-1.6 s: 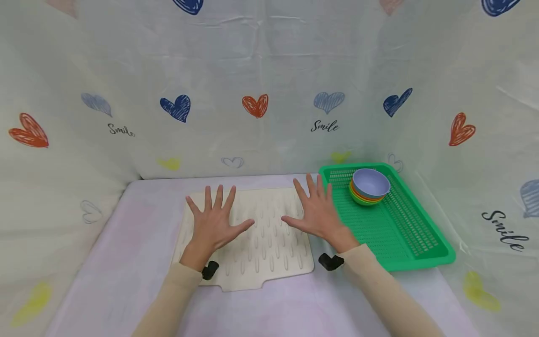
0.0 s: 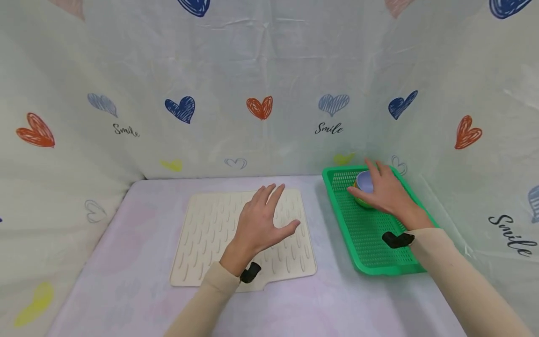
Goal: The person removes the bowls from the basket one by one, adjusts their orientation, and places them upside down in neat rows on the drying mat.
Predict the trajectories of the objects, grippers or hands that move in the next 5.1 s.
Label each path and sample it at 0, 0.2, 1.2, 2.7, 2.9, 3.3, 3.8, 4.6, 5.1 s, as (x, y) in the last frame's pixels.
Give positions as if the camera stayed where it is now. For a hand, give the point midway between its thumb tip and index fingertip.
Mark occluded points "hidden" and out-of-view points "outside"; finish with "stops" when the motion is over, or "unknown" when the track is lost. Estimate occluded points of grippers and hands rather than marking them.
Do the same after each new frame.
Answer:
lavender plastic bowl: (366, 182) (366, 182) (373, 183) (375, 182) (376, 180) (375, 178) (364, 177) (323, 196) (307, 209)
left hand: (288, 205) (299, 206) (320, 218) (270, 214) (267, 212) (262, 209) (259, 203) (279, 204) (285, 209)
right hand: (358, 174) (365, 171) (381, 181) (381, 184) (383, 183) (380, 181) (366, 182) (324, 200) (307, 212)

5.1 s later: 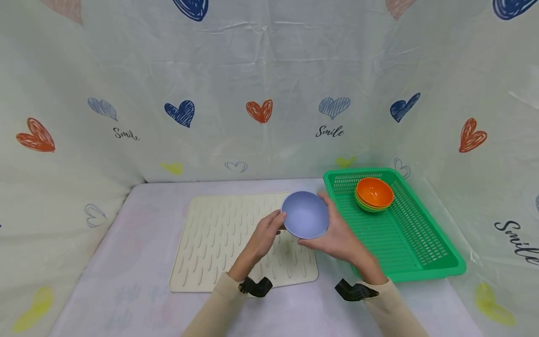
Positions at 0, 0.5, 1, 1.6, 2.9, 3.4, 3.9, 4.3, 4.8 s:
lavender plastic bowl: (305, 215) (301, 218) (298, 219) (290, 222) (276, 222) (279, 228) stops
left hand: (285, 213) (283, 219) (283, 220) (275, 221) (270, 229) (269, 238) (269, 242) stops
right hand: (307, 217) (303, 221) (300, 222) (294, 224) (298, 215) (294, 216) (284, 227) stops

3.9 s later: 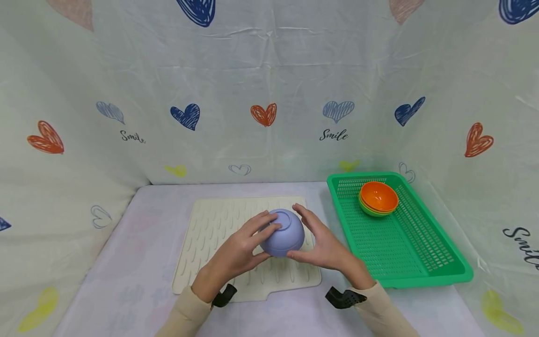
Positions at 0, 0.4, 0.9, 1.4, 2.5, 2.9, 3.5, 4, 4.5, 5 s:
lavender plastic bowl: (282, 233) (283, 233) (284, 233) (282, 231) (248, 224) (234, 222) (214, 219) (210, 216) stops
left hand: (272, 245) (273, 246) (274, 245) (264, 235) (235, 228) (221, 225) (200, 222) (195, 219) stops
right hand: (288, 230) (286, 232) (287, 234) (286, 232) (250, 226) (235, 223) (216, 219) (211, 218) stops

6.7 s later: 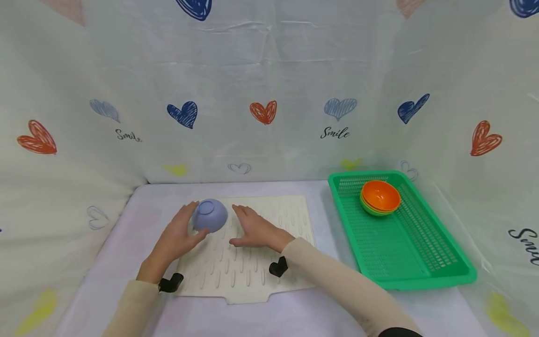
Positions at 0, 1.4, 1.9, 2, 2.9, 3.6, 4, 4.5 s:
left hand: (198, 219) (231, 222) (239, 226) (242, 227) (276, 237) (298, 237) (304, 239) (313, 240)
right hand: (227, 224) (281, 202) (318, 184) (325, 182) (373, 175) (381, 187) stops

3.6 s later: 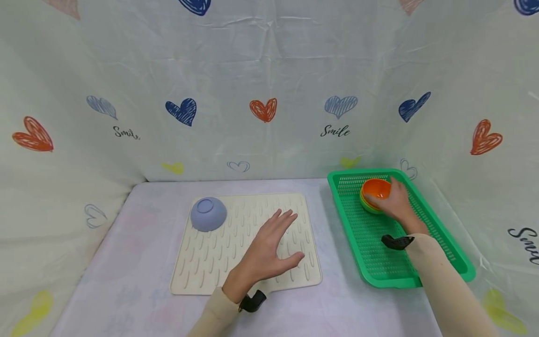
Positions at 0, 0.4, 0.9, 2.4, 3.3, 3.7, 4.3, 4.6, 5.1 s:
orange plastic bowl: (376, 191) (376, 192) (377, 192) (373, 190) (353, 204) (345, 210) (339, 214) stops
left hand: (298, 236) (304, 238) (313, 239) (328, 232) (327, 213) (324, 206) (329, 213) stops
right hand: (380, 185) (380, 190) (380, 189) (376, 189) (355, 202) (347, 208) (338, 214) stops

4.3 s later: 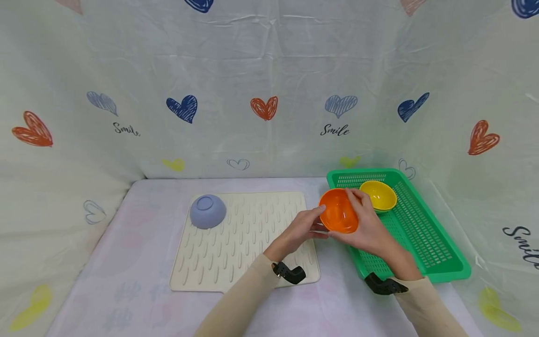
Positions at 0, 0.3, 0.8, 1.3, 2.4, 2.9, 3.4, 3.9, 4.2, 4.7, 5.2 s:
orange plastic bowl: (339, 212) (341, 212) (339, 212) (332, 209) (312, 212) (305, 217) (299, 221) (294, 226) (290, 226) stops
left hand: (328, 212) (331, 213) (328, 214) (320, 210) (297, 211) (294, 218) (291, 226) (287, 232) (284, 232) stops
right hand: (338, 212) (339, 212) (337, 212) (330, 208) (321, 206) (314, 210) (309, 210) (299, 212) (294, 217) (291, 222) (290, 224)

